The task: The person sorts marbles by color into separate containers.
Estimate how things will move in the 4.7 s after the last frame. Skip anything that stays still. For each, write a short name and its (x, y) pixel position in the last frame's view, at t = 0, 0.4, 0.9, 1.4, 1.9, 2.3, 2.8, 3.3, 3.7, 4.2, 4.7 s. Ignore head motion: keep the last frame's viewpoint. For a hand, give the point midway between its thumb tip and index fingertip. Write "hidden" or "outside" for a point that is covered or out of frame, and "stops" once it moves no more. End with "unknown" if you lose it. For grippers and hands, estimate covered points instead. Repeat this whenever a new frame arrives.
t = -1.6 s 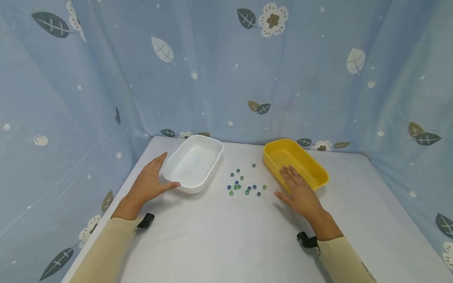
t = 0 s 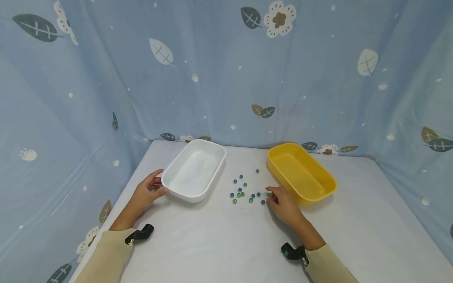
green glass marble: (269, 195) (270, 194) (269, 194) (266, 194) (259, 186) (250, 177) (240, 172) (233, 167) (226, 167) (225, 166) (206, 181)
right hand: (266, 196) (267, 196) (267, 198) (265, 195) (257, 187) (248, 177) (237, 169) (228, 162) (223, 161) stops

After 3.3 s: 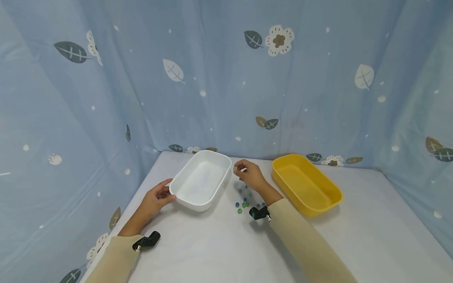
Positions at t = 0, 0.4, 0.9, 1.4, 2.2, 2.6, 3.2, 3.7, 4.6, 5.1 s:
green glass marble: (235, 168) (229, 167) (226, 164) (207, 174) stops
right hand: (233, 171) (228, 169) (225, 167) (227, 168) (243, 176) (253, 181) (258, 197) (258, 206) (254, 211) (249, 210)

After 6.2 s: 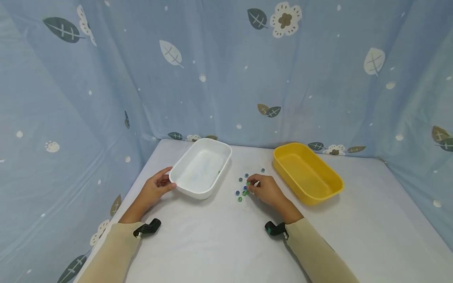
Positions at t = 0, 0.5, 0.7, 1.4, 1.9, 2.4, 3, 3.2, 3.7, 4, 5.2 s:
green glass marble: (248, 184) (244, 176) (240, 175) (229, 169) (223, 166) (219, 168) stops
right hand: (246, 187) (241, 179) (238, 177) (226, 171) (221, 168) (220, 166) (227, 169) (232, 171) (243, 178) (249, 182) (247, 196)

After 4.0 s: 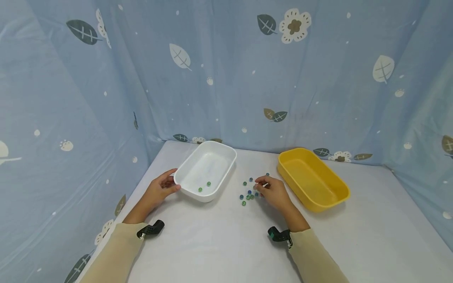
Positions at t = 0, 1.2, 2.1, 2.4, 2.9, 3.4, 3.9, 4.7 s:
green glass marble: (252, 197) (252, 196) (252, 195) (251, 194) (249, 191) (244, 179) (237, 169) (231, 161)
right hand: (254, 186) (251, 200) (250, 198) (250, 197) (249, 193) (242, 181) (236, 171) (229, 163)

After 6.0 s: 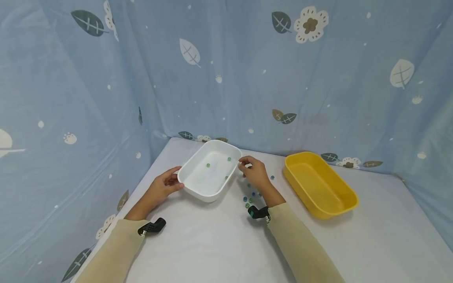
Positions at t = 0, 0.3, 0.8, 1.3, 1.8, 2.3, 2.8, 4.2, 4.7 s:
green glass marble: (259, 190) (259, 190) (259, 190) (259, 190) (260, 188) (260, 188) (260, 187) (250, 179) (243, 179)
right hand: (238, 164) (247, 166) (259, 177) (258, 185) (257, 189) (257, 189) (257, 188) (247, 180) (239, 181)

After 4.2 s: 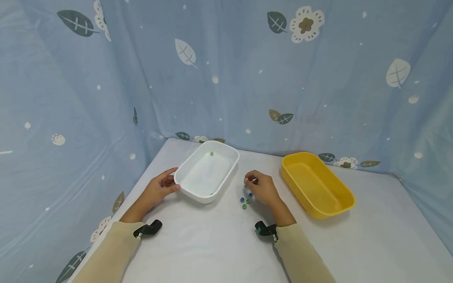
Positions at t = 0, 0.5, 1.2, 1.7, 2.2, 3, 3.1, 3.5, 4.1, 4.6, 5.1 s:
green glass marble: (246, 180) (238, 180) (226, 182) (221, 186) (218, 191) (231, 171) stops
right hand: (244, 181) (236, 181) (222, 183) (215, 187) (211, 192) (212, 193) (214, 192) (231, 193) (251, 189) (249, 198) (248, 201)

